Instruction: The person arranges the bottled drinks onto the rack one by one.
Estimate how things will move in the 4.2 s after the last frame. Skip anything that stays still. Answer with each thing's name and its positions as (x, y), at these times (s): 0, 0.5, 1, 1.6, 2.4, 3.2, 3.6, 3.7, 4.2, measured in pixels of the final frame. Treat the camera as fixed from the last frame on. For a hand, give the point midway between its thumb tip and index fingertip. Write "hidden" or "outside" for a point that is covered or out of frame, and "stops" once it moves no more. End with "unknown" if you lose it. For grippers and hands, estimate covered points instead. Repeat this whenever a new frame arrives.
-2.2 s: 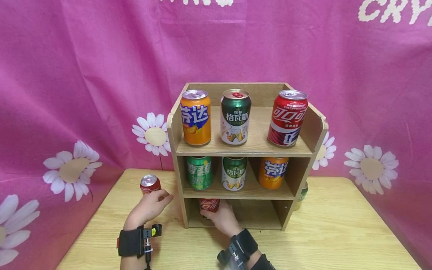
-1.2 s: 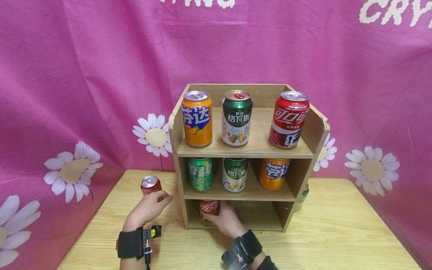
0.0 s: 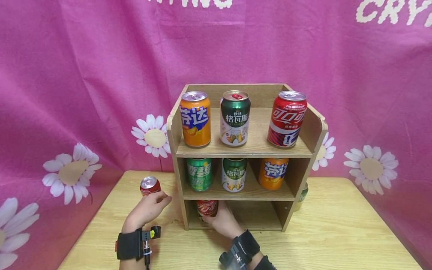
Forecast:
left hand: (175, 198) (175, 198) (175, 198) (177, 197) (175, 193) (155, 181) stops
right hand: (210, 201) (210, 201) (210, 201) (208, 200) (225, 209) (259, 235) stops

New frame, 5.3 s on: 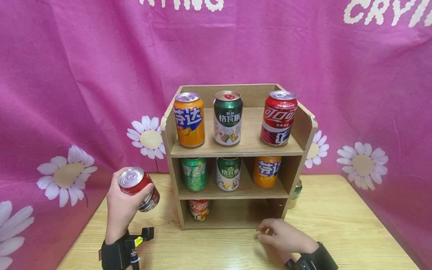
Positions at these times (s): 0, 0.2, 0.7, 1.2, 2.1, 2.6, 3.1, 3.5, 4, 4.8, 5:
red Coca-Cola can: (140, 189) (144, 192) (168, 199) (219, 211) (240, 224) (238, 217) (235, 215) (235, 213) (234, 213) stops
left hand: (148, 175) (153, 177) (179, 183) (231, 200) (249, 218) (245, 211) (242, 207) (242, 202) (241, 204) (239, 200) (238, 201)

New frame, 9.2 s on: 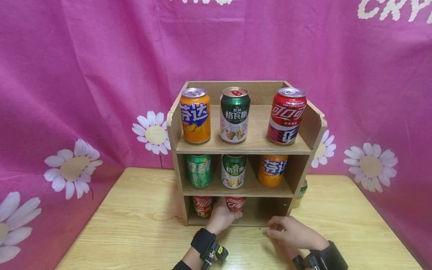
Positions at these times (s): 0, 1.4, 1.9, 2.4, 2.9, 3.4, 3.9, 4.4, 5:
green and white kvass can: (301, 193) (301, 193) (301, 193) (301, 191) (302, 191) (305, 191) (316, 188) (312, 198) (306, 214)
left hand: (237, 198) (204, 228) (174, 204) (170, 190) (172, 188) stops
right hand: (267, 227) (309, 197) (300, 189) (293, 183) (294, 184) (300, 182) (310, 179) unknown

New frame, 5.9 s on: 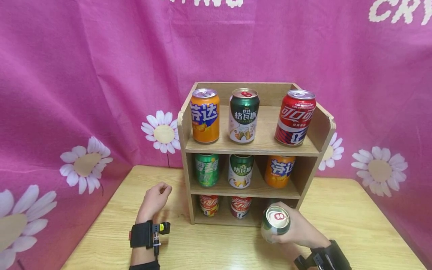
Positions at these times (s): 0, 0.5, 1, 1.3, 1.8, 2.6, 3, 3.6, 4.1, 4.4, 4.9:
green and white kvass can: (275, 224) (271, 221) (272, 218) (271, 216) (270, 215) (269, 212) stops
right hand: (270, 220) (265, 216) (267, 209) (269, 206) (268, 204) (267, 201) stops

